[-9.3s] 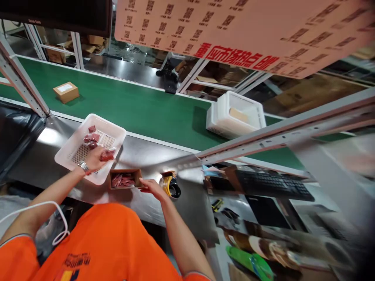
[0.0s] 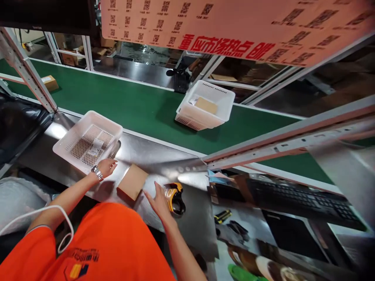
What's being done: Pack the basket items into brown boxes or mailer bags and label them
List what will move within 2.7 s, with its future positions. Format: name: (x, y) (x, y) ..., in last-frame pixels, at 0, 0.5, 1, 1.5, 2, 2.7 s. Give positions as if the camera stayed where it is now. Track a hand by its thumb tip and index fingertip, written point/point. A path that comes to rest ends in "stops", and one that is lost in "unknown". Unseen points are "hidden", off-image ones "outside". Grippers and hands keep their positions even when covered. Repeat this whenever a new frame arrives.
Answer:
small brown cardboard box: (132, 183) (133, 179) (132, 176) stops
white shipping label: (96, 148) (96, 148) (98, 141) (93, 144) (123, 179) (137, 202)
left hand: (115, 165)/(117, 164) (97, 150)/(99, 150) (97, 152)/(100, 153) (95, 148)/(90, 150) (117, 181)/(114, 181) (139, 203)/(137, 202)
right hand: (146, 191)/(154, 182) (129, 188)/(148, 176) (132, 186)/(145, 177) (136, 187)/(149, 181) (132, 179)/(134, 175) (146, 219)/(140, 213)

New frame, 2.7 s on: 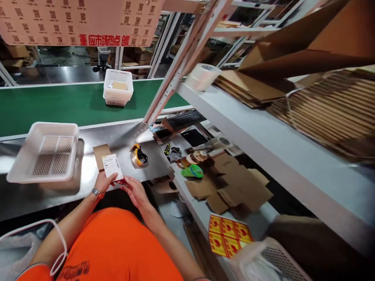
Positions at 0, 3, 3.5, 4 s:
white shipping label: (112, 167) (144, 171) (100, 155) (100, 157)
left hand: (117, 173)/(117, 173) (121, 180)/(124, 187) (94, 174)/(92, 179) (89, 175)/(88, 181)
right hand: (124, 176)/(121, 177) (130, 172)/(129, 174) (106, 158)/(109, 160) (102, 155)/(103, 149)

